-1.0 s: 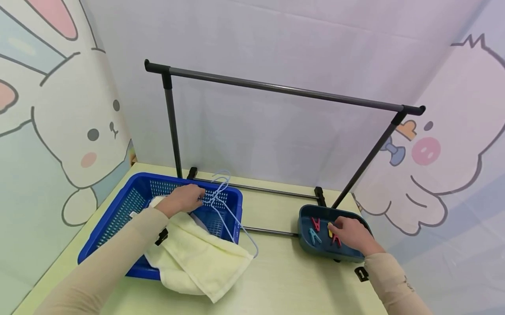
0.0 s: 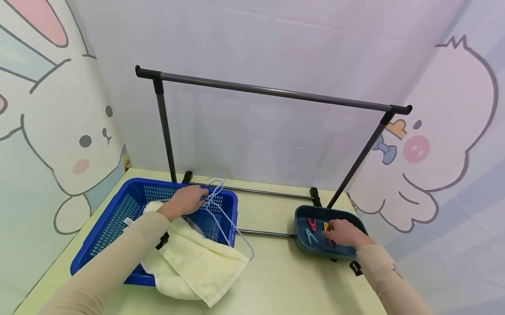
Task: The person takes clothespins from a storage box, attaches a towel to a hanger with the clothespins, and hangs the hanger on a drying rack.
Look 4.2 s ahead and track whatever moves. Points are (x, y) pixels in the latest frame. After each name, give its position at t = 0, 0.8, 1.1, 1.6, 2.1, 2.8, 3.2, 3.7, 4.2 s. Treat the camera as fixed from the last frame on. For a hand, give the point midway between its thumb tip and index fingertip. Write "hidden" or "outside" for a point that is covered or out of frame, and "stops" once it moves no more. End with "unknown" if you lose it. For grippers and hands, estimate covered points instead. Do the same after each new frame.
light blue wire hanger: (207, 197) (205, 195) (205, 194) (206, 190) (203, 183) stops
left hand: (204, 203) (201, 200) (202, 197) (202, 194) (201, 188) stops
right hand: (326, 238) (327, 234) (333, 230) (339, 231) (335, 234) (327, 236) (327, 235) (326, 233) (323, 232)

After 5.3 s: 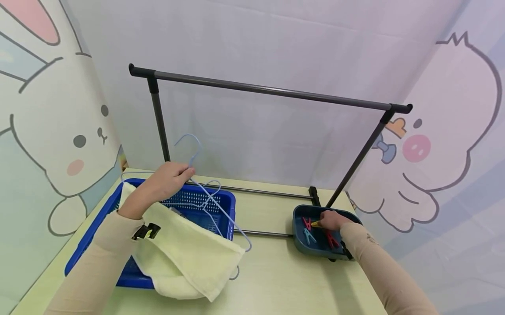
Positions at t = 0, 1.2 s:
light blue wire hanger: (188, 177) (180, 160)
left hand: (187, 178) (176, 159)

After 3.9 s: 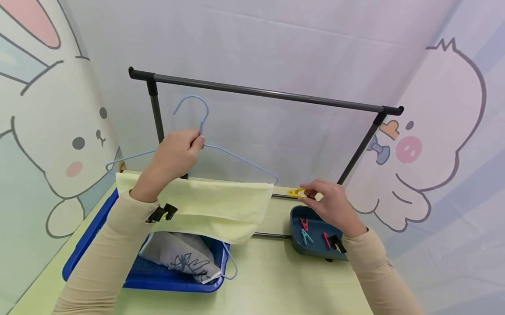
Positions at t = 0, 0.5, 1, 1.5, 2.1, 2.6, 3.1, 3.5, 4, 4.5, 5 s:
light blue wire hanger: (200, 145) (205, 147) (207, 149) (207, 148) (208, 146) (210, 148) (210, 149) (213, 149) (222, 151) stops
pale yellow towel: (200, 209) (201, 210) (202, 212) (200, 211) (200, 210) (201, 210) (203, 210) (207, 209) (214, 209) stops
yellow clothespin: (297, 192) (283, 188) (277, 186) (274, 188) (274, 185) (275, 186) (276, 185) (279, 181) (286, 181) (288, 184) (287, 186)
left hand: (199, 144) (203, 146) (204, 148) (206, 146) (207, 143) (209, 145) (209, 146) (213, 146) (223, 150) stops
right hand: (301, 197) (289, 193) (280, 189) (277, 190) (275, 189) (276, 190) (277, 189) (281, 184) (288, 182) (298, 193) (304, 207)

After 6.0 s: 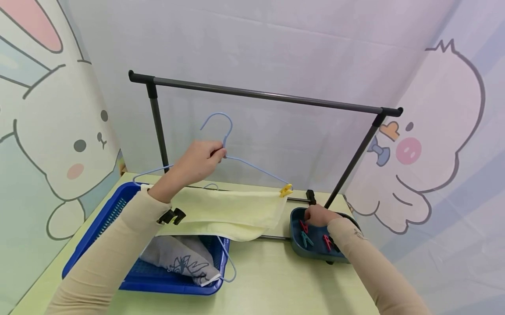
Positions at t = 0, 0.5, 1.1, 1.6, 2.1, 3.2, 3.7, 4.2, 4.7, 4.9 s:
light blue wire hanger: (223, 157) (224, 158) (226, 158) (227, 160) (228, 162) (230, 157) (235, 152) (242, 147) (247, 146) (249, 147)
pale yellow towel: (215, 213) (216, 213) (216, 213) (217, 214) (217, 214) (219, 214) (230, 212) (240, 210) (246, 210) (246, 210)
yellow clothespin: (286, 191) (286, 192) (286, 193) (286, 193) (286, 195) (290, 190) (301, 183) (313, 177) (320, 173) (318, 174)
red clothespin: (304, 227) (304, 227) (305, 223) (309, 232) (313, 235) (314, 237) (310, 229) stops
left hand: (223, 157) (224, 157) (225, 158) (226, 160) (226, 162) (230, 159) (236, 152) (242, 146) (248, 146) (249, 148)
right hand: (306, 225) (306, 227) (306, 230) (304, 231) (306, 232) (310, 236) stops

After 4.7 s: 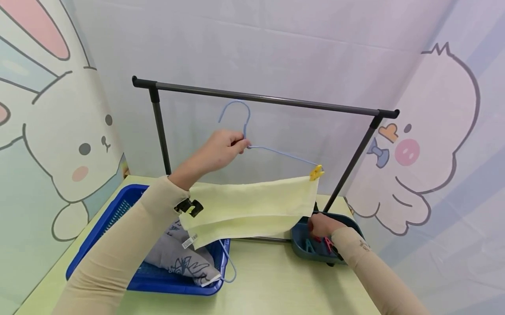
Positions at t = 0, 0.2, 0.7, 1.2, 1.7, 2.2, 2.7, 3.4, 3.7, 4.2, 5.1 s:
light blue wire hanger: (246, 147) (247, 148) (248, 141) (248, 144) (249, 153) (254, 157) (261, 159) (265, 160) stops
pale yellow towel: (245, 209) (245, 209) (250, 206) (248, 206) (249, 211) (252, 214) (254, 219) (253, 222) (253, 225) stops
yellow clothespin: (316, 173) (315, 174) (319, 159) (315, 159) (314, 171) (319, 174) (321, 175) stops
red clothespin: (311, 227) (311, 228) (309, 228) (300, 225) (289, 227) (273, 221) (260, 212) (243, 204) (236, 203) (231, 203) (224, 203)
left hand: (247, 147) (248, 149) (251, 140) (250, 145) (251, 153) (257, 155) (265, 161) (268, 162) stops
right hand: (311, 235) (311, 236) (307, 236) (298, 235) (284, 235) (268, 229) (257, 217) (241, 208) (234, 207) (231, 207) (221, 206)

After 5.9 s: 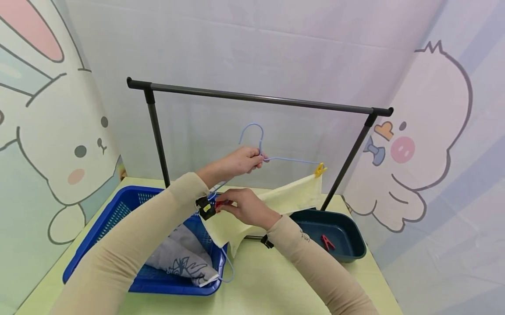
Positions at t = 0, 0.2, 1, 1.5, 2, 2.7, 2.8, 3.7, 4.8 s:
pale yellow towel: (251, 227) (251, 227) (251, 227) (251, 229) (252, 231) (251, 231) (251, 230) (255, 215) (257, 214)
yellow clothespin: (320, 170) (320, 168) (321, 167) (321, 168) (322, 173) (321, 176) (320, 179) (320, 180) hidden
red clothespin: (219, 206) (220, 206) (220, 209) (219, 210) (220, 207) (216, 202) (215, 201) stops
right hand: (216, 208) (216, 208) (216, 211) (215, 212) (215, 212) (219, 210) (222, 210) (262, 200) (295, 176)

